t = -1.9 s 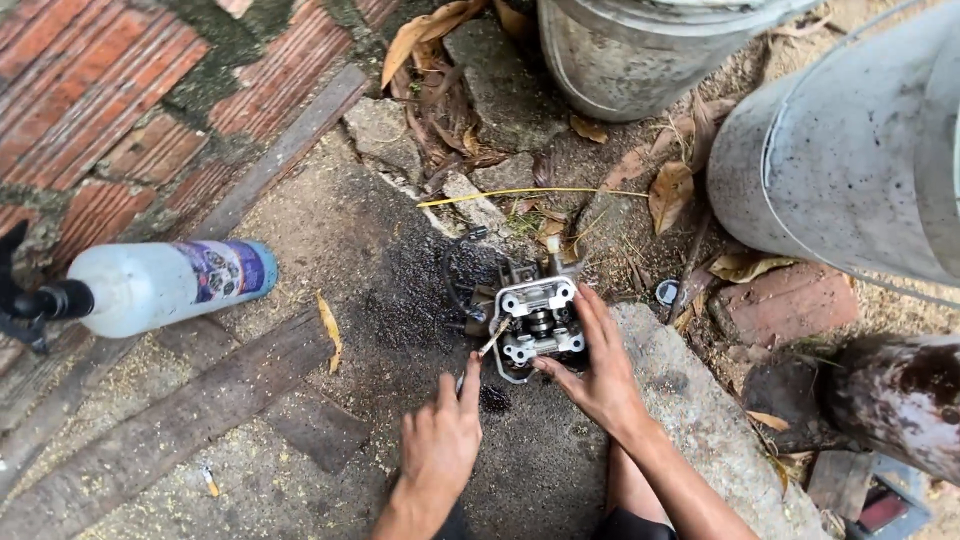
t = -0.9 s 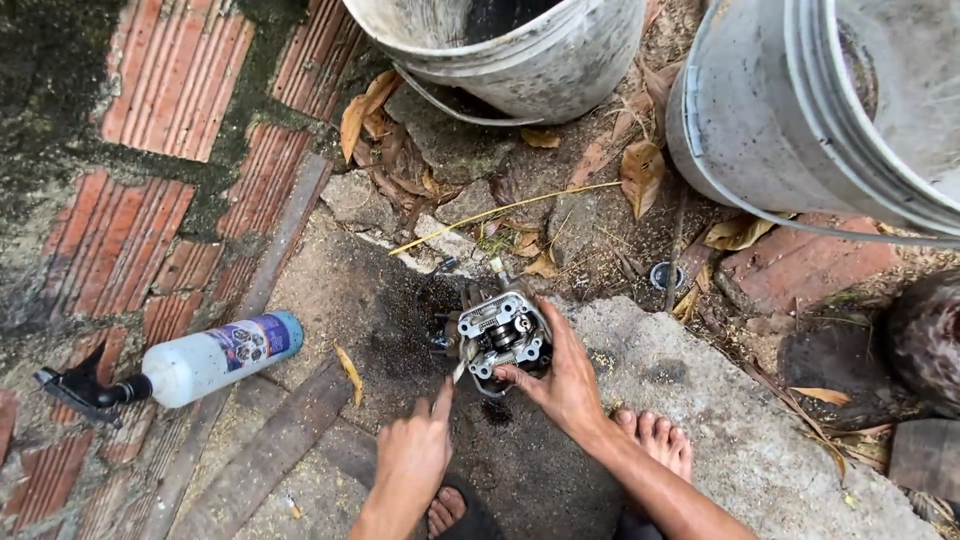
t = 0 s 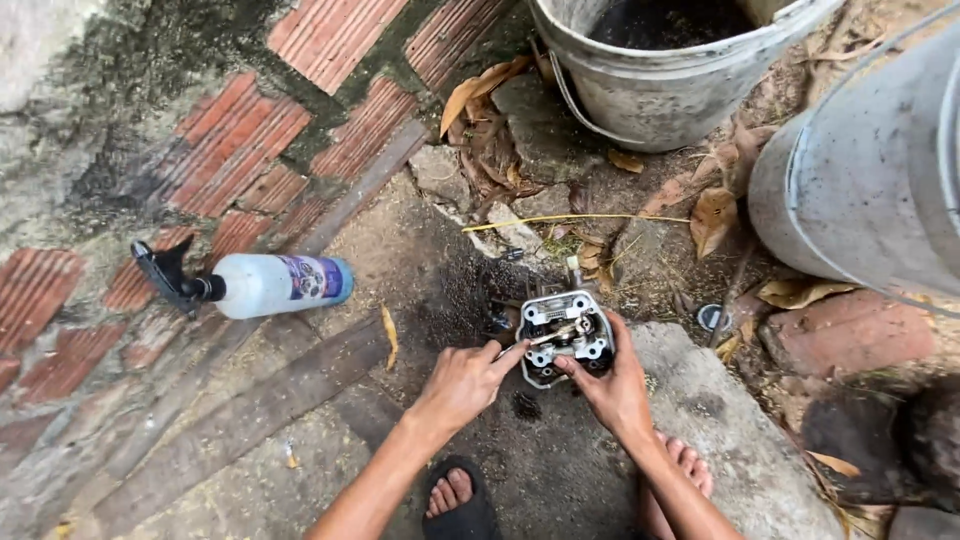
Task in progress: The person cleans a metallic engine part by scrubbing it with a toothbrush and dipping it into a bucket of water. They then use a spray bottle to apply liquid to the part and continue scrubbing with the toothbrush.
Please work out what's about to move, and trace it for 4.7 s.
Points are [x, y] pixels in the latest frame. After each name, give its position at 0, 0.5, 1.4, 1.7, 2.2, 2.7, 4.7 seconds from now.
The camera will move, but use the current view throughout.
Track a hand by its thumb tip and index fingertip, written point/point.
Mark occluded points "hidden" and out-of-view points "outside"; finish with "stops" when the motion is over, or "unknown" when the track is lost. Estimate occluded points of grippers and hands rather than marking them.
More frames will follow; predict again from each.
toothbrush with red and white handle: [537, 341] [518, 336] [510, 340] [524, 343] [549, 348] [575, 347] [580, 287]
pale blue spray bottle with black trigger: [262, 285] [262, 285] [262, 285] [262, 285] [262, 285] [262, 285] [306, 319]
left hand: [496, 373]/[524, 353] [479, 372]/[503, 353] [481, 376]/[495, 360] [546, 357]/[560, 334] [524, 389]/[543, 355] [549, 351]/[567, 326] [330, 270]/[322, 264]
right hand: [551, 362]/[603, 311] [554, 364]/[609, 319] [547, 358]/[603, 313] [556, 364]/[606, 316] [555, 364]/[606, 316] [555, 365]/[606, 318] [589, 289]/[605, 296]

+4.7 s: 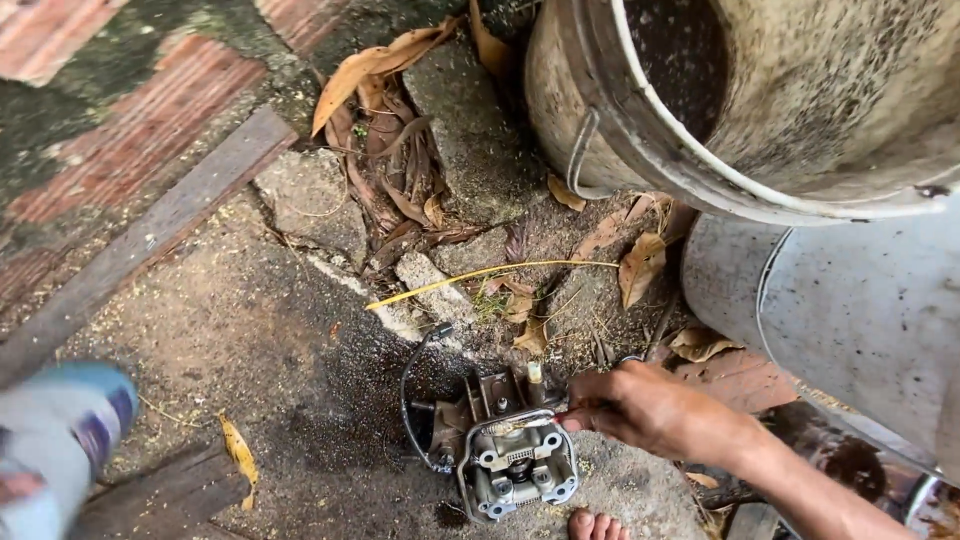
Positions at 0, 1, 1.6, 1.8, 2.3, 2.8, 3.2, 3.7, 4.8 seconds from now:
toothbrush with red and white handle: [552, 415] [571, 442] [574, 499] [573, 477] [528, 486] hidden hidden hidden [534, 481]
pale blue spray bottle with black trigger: [53, 450] outside outside outside outside outside outside outside outside
left hand: [95, 342]/[72, 327] outside/[468, 480] outside/[445, 522] outside outside/[444, 532] outside/[442, 534] outside outside outside/[444, 520]
right hand: [569, 426]/[586, 432] [590, 462]/[609, 459] [594, 525]/[608, 515] [598, 497]/[630, 493] [539, 513]/[565, 508] [558, 537]/[563, 508] outside/[534, 500] [521, 506]/outside [535, 496]/[545, 479]

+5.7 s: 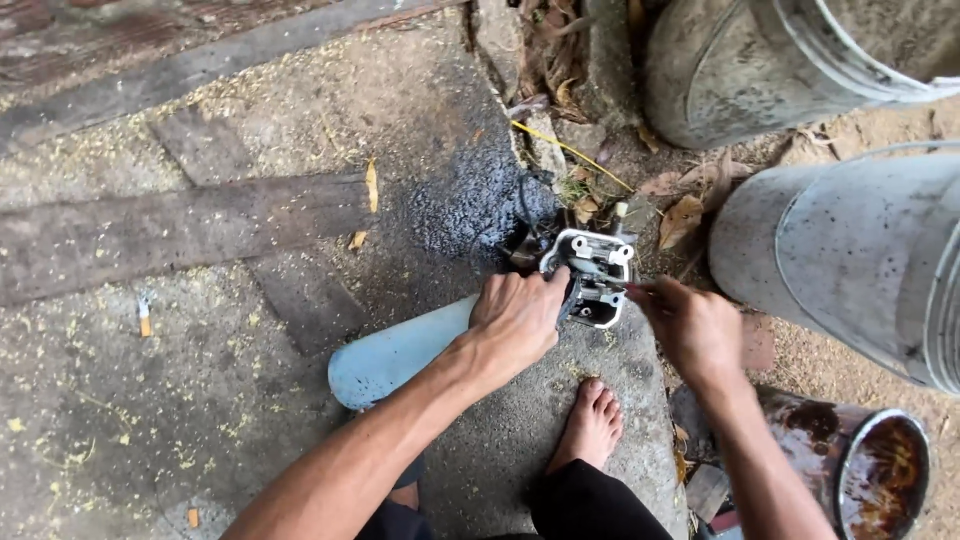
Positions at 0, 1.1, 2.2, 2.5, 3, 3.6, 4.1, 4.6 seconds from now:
toothbrush with red and white handle: [627, 285] [621, 319] [580, 322] [574, 322] hidden hidden hidden hidden
pale blue spray bottle with black trigger: [415, 347] [400, 375] [386, 386] [390, 389] [377, 398] [385, 393] [372, 395] [371, 399]
left hand: [532, 321]/[554, 289] [504, 369]/[539, 314] [491, 354]/[516, 311] [495, 354]/[521, 300] [486, 365]/[506, 294] [502, 365]/[519, 301] [490, 352]/[500, 285] [491, 359]/[507, 306]
right hand: [629, 297]/[637, 292] [632, 327]/[638, 332] [591, 337]/[600, 342] [595, 342]/[597, 345] [586, 324]/[580, 314] [583, 328]/[574, 327] [579, 324]/[560, 309] [573, 319]/[581, 319]

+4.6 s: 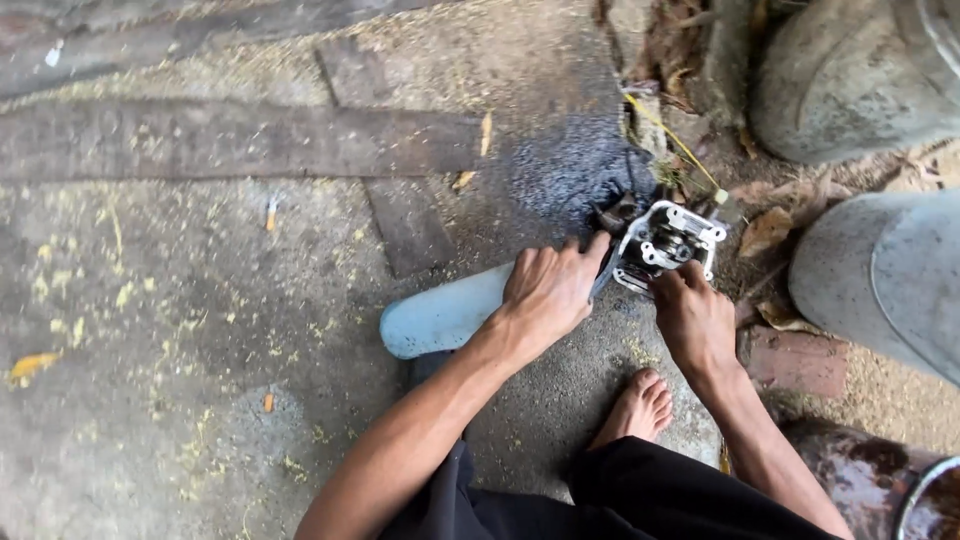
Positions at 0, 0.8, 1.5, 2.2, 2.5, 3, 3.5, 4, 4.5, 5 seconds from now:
toothbrush with red and white handle: hidden [693, 298] [700, 302] [716, 300] [720, 293] [726, 304] [698, 294] [717, 297] [714, 296] [685, 289]
pale blue spray bottle with black trigger: [458, 310] [468, 319] [466, 318] [486, 314] [507, 316] [518, 321] [518, 324] [520, 334] [500, 329] [516, 327]
left hand: [573, 295]/[600, 247] [581, 319]/[600, 286] [573, 330]/[603, 280] [594, 342]/[624, 298] [616, 341]/[648, 304] [635, 334]/[661, 302] [620, 328]/[658, 288] [625, 338]/[657, 293] [634, 316]/[639, 279] [648, 317]/[655, 277]
right hand: [651, 286]/[659, 288] [707, 317]/[706, 315] [717, 318]/[725, 322] [737, 319]/[741, 325] [747, 316]/[748, 320] [746, 319]/[748, 326] [715, 313]/[715, 311] [748, 331]/[741, 333] [750, 321]/[743, 320] [713, 303]/[701, 306]

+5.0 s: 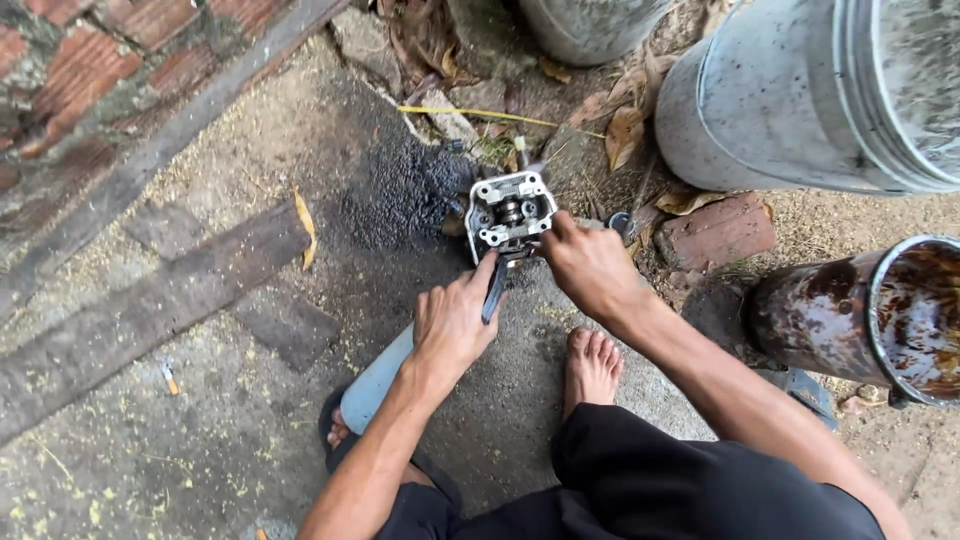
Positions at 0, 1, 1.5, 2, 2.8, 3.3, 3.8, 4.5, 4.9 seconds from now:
toothbrush with red and white handle: [531, 247] [543, 245] [577, 241] [550, 248] [579, 233] [561, 244] [553, 241] [584, 235] [583, 239]
pale blue spray bottle with black trigger: [386, 372] [374, 378] [369, 374] [356, 379] [350, 355] [402, 362] [402, 367] stops
left hand: [501, 294]/[493, 255] [492, 296]/[480, 255] [484, 289]/[470, 247] [487, 314]/[486, 297] [475, 315]/[483, 287] [509, 304]/[512, 270] [510, 312]/[510, 271] stops
right hand: [560, 246]/[555, 253] [565, 249]/[571, 247] [586, 246]/[599, 246] [564, 251]/[570, 251] [596, 237]/[604, 236] [593, 245]/[597, 256] [581, 252]/[577, 258] [617, 254]/[607, 248] [608, 252]/[605, 257]

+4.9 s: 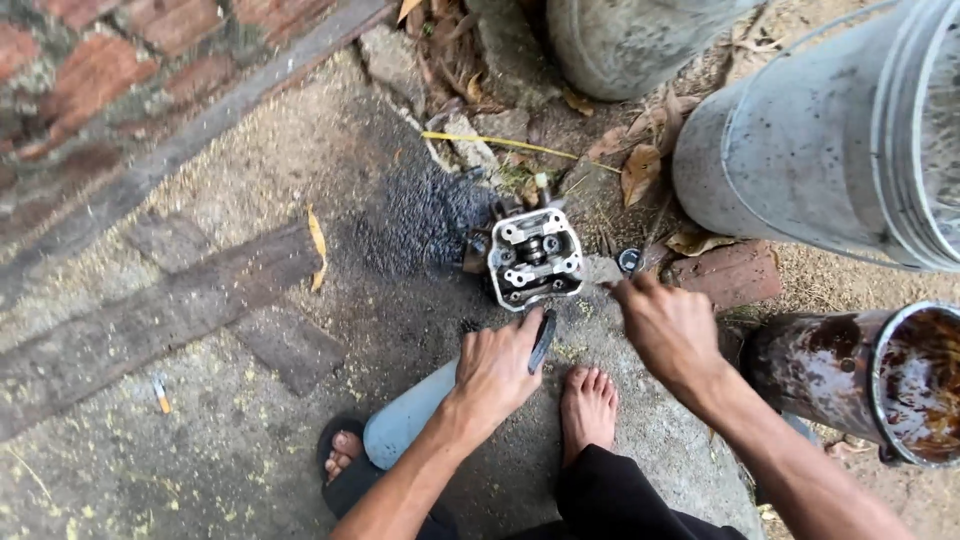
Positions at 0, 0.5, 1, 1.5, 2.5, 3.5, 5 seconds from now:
toothbrush with red and white handle: [603, 285] [600, 255] [607, 246] [610, 255] [588, 245] [623, 249] [602, 258]
pale blue spray bottle with black trigger: [420, 409] [407, 374] [407, 363] [413, 367] [406, 388] [386, 336] [361, 340]
left hand: [529, 359]/[536, 314] [533, 309]/[527, 277] [534, 296]/[529, 279] [540, 302]/[537, 276] [539, 313]/[526, 275] [507, 324]/[511, 264] [506, 353]/[495, 266]
right hand: [628, 301]/[624, 305] [619, 267]/[614, 266] [627, 255]/[619, 257] [635, 271]/[625, 271] [608, 253]/[600, 236] [634, 252]/[641, 245] [617, 260]/[609, 251]

